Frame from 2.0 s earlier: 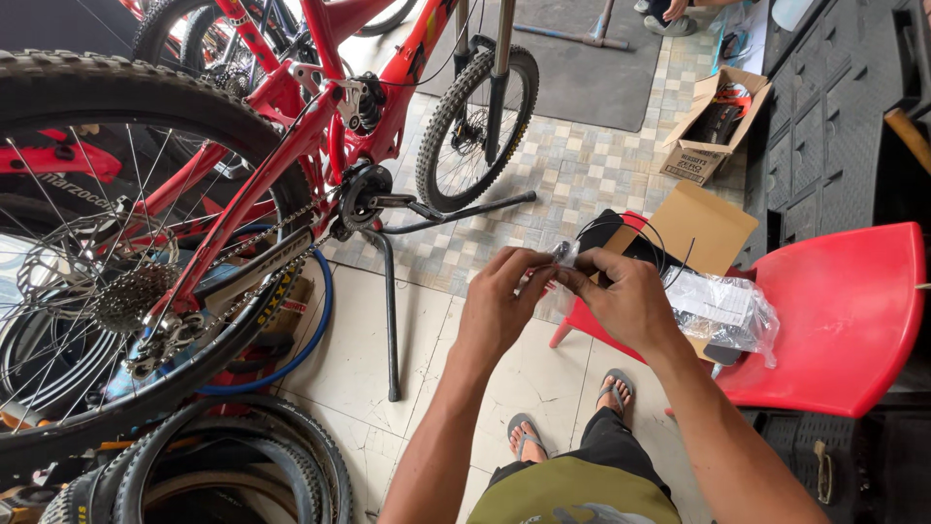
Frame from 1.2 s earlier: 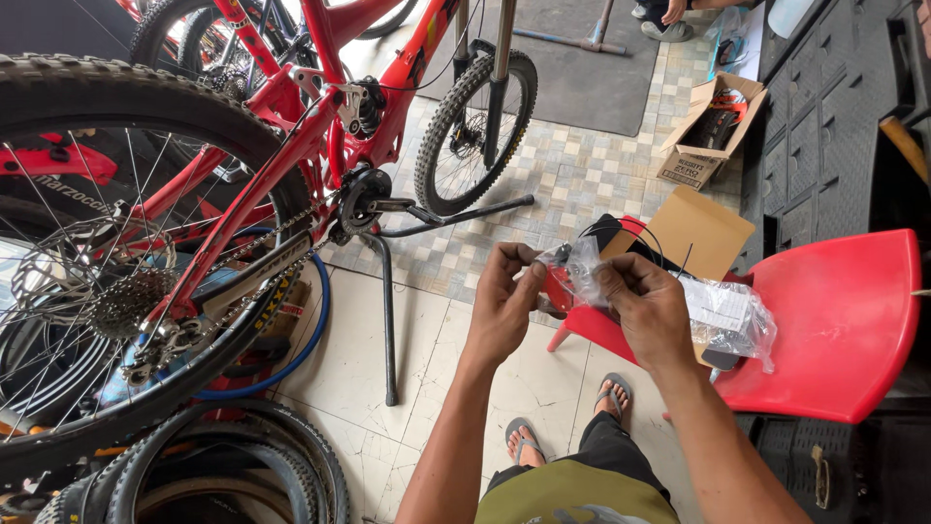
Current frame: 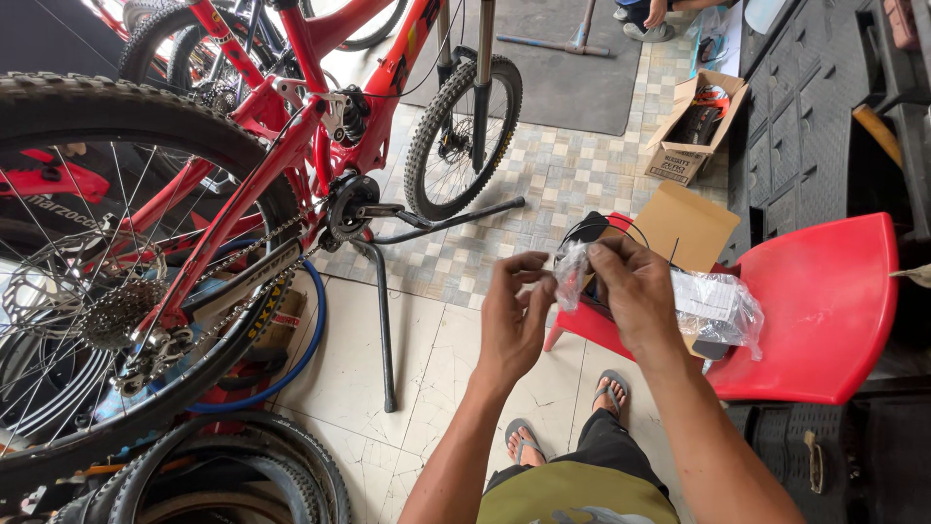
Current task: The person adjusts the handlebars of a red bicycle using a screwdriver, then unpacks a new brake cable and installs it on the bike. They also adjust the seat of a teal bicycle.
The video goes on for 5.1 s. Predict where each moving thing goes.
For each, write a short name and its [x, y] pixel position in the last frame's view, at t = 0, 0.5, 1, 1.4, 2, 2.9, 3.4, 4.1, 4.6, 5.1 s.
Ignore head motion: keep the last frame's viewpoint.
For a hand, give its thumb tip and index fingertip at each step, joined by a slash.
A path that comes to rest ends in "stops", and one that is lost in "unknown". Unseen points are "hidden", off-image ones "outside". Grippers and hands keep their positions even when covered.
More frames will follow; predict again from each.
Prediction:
small clear plastic bag with red part: [570, 274] [573, 283] [567, 276] [557, 275] [543, 278] [563, 251] [566, 253] [549, 250] [553, 263] [534, 235]
left hand: [557, 282]/[546, 260] [543, 267]/[547, 263] [552, 261]/[552, 246] [563, 262]/[558, 253] [553, 256]/[550, 260] [514, 242]/[502, 220] [546, 248]/[545, 237] [528, 231]/[535, 218] [559, 260]/[542, 253] [513, 209]/[525, 215]
right hand: [597, 251]/[589, 254] [590, 270]/[592, 242] [600, 275]/[598, 263] [585, 272]/[581, 245] [580, 277]/[571, 254] [582, 251]/[585, 237] [577, 255]/[578, 231] [577, 261]/[582, 258] [565, 243]/[571, 250] [609, 233]/[593, 249]

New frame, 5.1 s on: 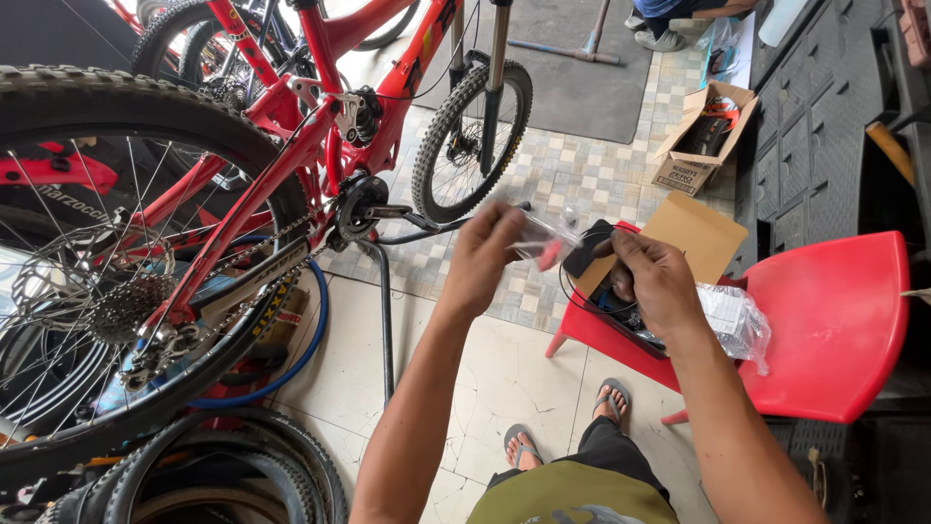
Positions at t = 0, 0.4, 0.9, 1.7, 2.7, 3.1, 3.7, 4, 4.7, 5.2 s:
small clear plastic bag with red part: [540, 240] [525, 242] [521, 248] [537, 242] [543, 259] [534, 257] [539, 264] [544, 262] [536, 270] [548, 263]
left hand: [519, 214]/[531, 220] [479, 227]/[513, 216] [474, 235]/[501, 225] [529, 269]/[524, 253] [519, 272]/[522, 255] [517, 260]/[518, 256] [527, 275]/[526, 266] [528, 276]/[529, 266] [524, 290]/[529, 276] [519, 268]/[521, 266]
right hand: [615, 238]/[598, 254] [579, 272]/[564, 255] [555, 284]/[551, 273] [559, 274]/[556, 255] [544, 283]/[542, 263] [548, 279]/[544, 262] [544, 276]/[545, 263] [553, 281]/[553, 264] [557, 289]/[553, 271] [563, 262]/[552, 264]

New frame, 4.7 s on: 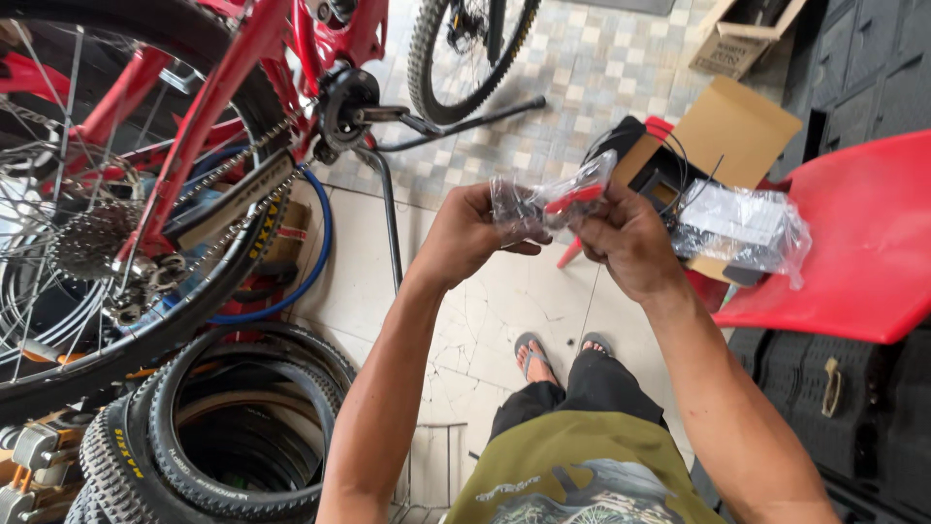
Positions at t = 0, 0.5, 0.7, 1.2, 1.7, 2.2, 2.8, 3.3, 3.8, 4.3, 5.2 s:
small clear plastic bag with red part: [551, 201] [560, 210] [561, 203] [579, 201] [647, 185] [666, 200] [590, 159] [568, 187] [555, 170] [654, 259] [654, 259]
left hand: [537, 226]/[542, 208] [529, 201]/[533, 197] [512, 199]/[516, 190] [520, 220]/[526, 214] [477, 197]/[482, 186] [652, 233]/[639, 212] [592, 193]/[585, 198] [556, 190]/[553, 188] [555, 187]/[551, 185] [575, 213]/[564, 210] [403, 363]/[427, 337]
right hand: [575, 222]/[571, 200] [583, 189]/[571, 192] [592, 185]/[581, 188] [611, 182]/[601, 182] [662, 185]/[652, 195] [664, 218]/[648, 223] [577, 285]/[568, 283] [516, 329]/[526, 325] [518, 309]/[527, 309] [614, 223]/[631, 225] [418, 404]/[398, 403]

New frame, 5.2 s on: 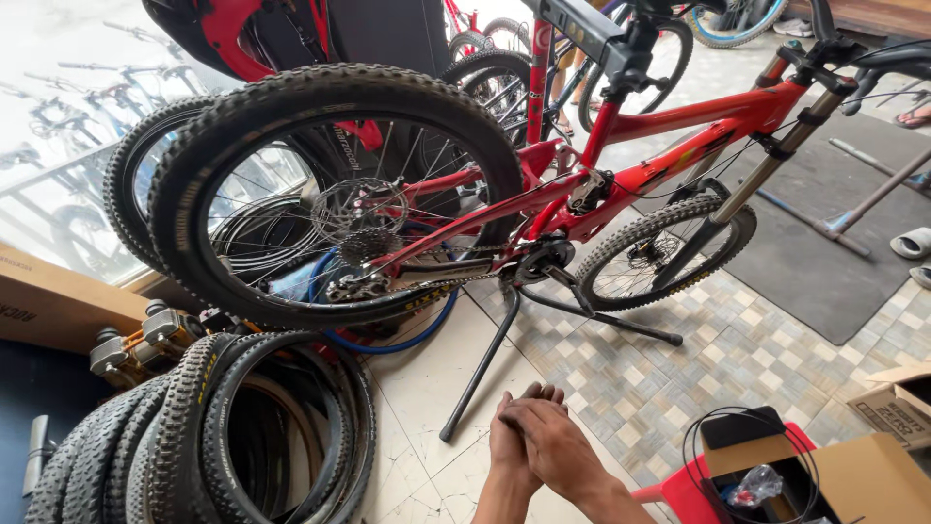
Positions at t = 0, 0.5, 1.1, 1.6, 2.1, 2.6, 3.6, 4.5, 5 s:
small metal bolts and washers: hidden hidden [480, 380] [484, 383] [502, 383] [521, 383] [644, 429] hidden hidden
left hand: [505, 396]/[537, 389] [488, 378]/[509, 371] [447, 353]/[493, 340] [453, 351]/[500, 341] [469, 356]/[518, 350] [512, 357]/[533, 366] [649, 403]/[666, 415] outside outside
right hand: [523, 422]/[508, 412] [501, 404]/[483, 380] [499, 382]/[478, 364] [497, 391]/[492, 372] [500, 394]/[499, 380] [530, 363]/[529, 347] [682, 425]/[704, 402] outside outside

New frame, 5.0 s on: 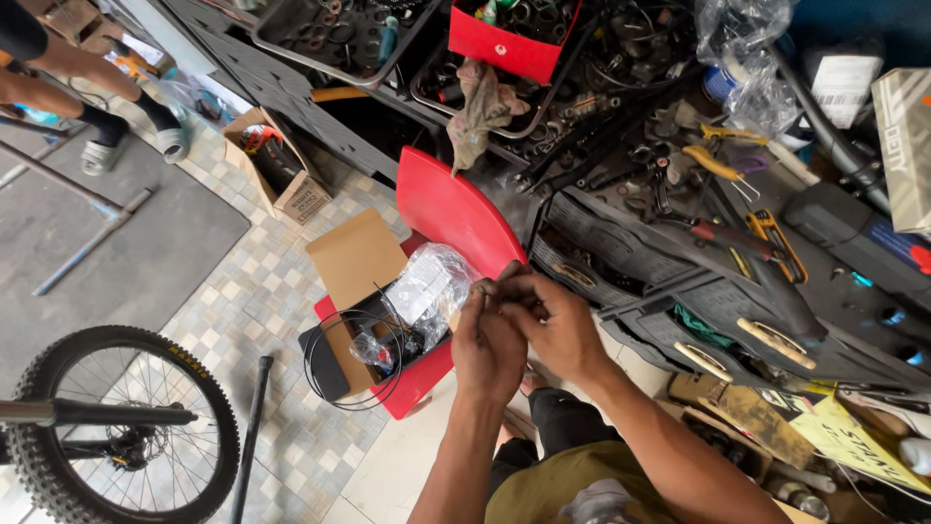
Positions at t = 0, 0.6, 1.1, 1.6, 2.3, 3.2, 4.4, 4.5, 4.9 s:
brake caliper with coiled black hose: [359, 357] [359, 357] [359, 357] [330, 344] outside hidden hidden hidden hidden
left hand: [475, 294]/[497, 293] [431, 362]/[442, 352] [301, 429]/[331, 425] [318, 394]/[345, 393] [268, 454]/[221, 472] outside unknown
right hand: [507, 306]/[504, 289] [474, 304]/[471, 315] [414, 331]/[416, 325] [387, 326]/[396, 319] [158, 488]/[205, 456] outside unknown

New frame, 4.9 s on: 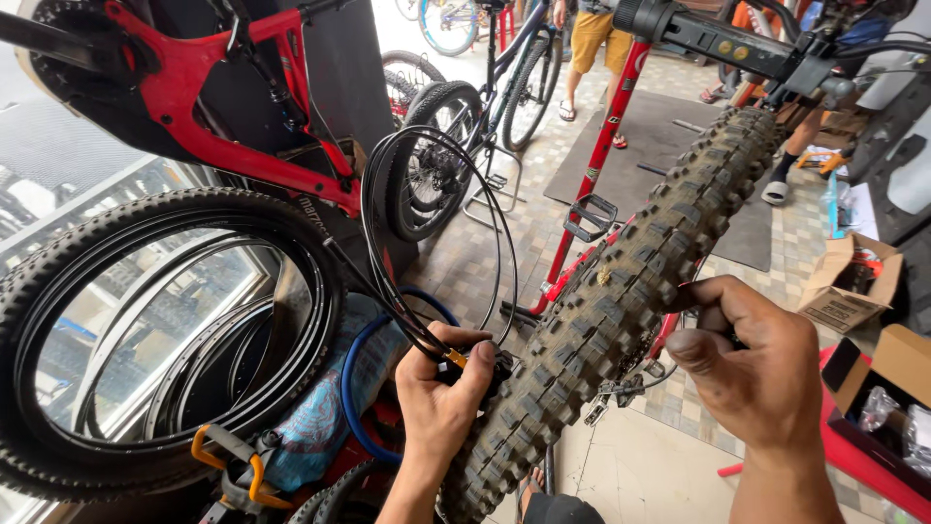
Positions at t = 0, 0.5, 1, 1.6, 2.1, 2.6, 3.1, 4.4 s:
brake caliper with coiled black hose: [447, 306] [622, 259] [658, 64] outside outside outside outside outside
left hand: [488, 344]/[483, 342] [692, 371]/[661, 357] [701, 348]/[711, 345] [680, 128]/[668, 129] [692, 51]/[675, 54] [634, 30]/[624, 35] [622, 15]/[616, 29] [599, 38]/[604, 46]
right hand: [676, 338]/[682, 314] [785, 239]/[787, 264] [756, 55]/[765, 83] outside outside outside [604, 65]/[637, 36] [616, 73]/[630, 46]

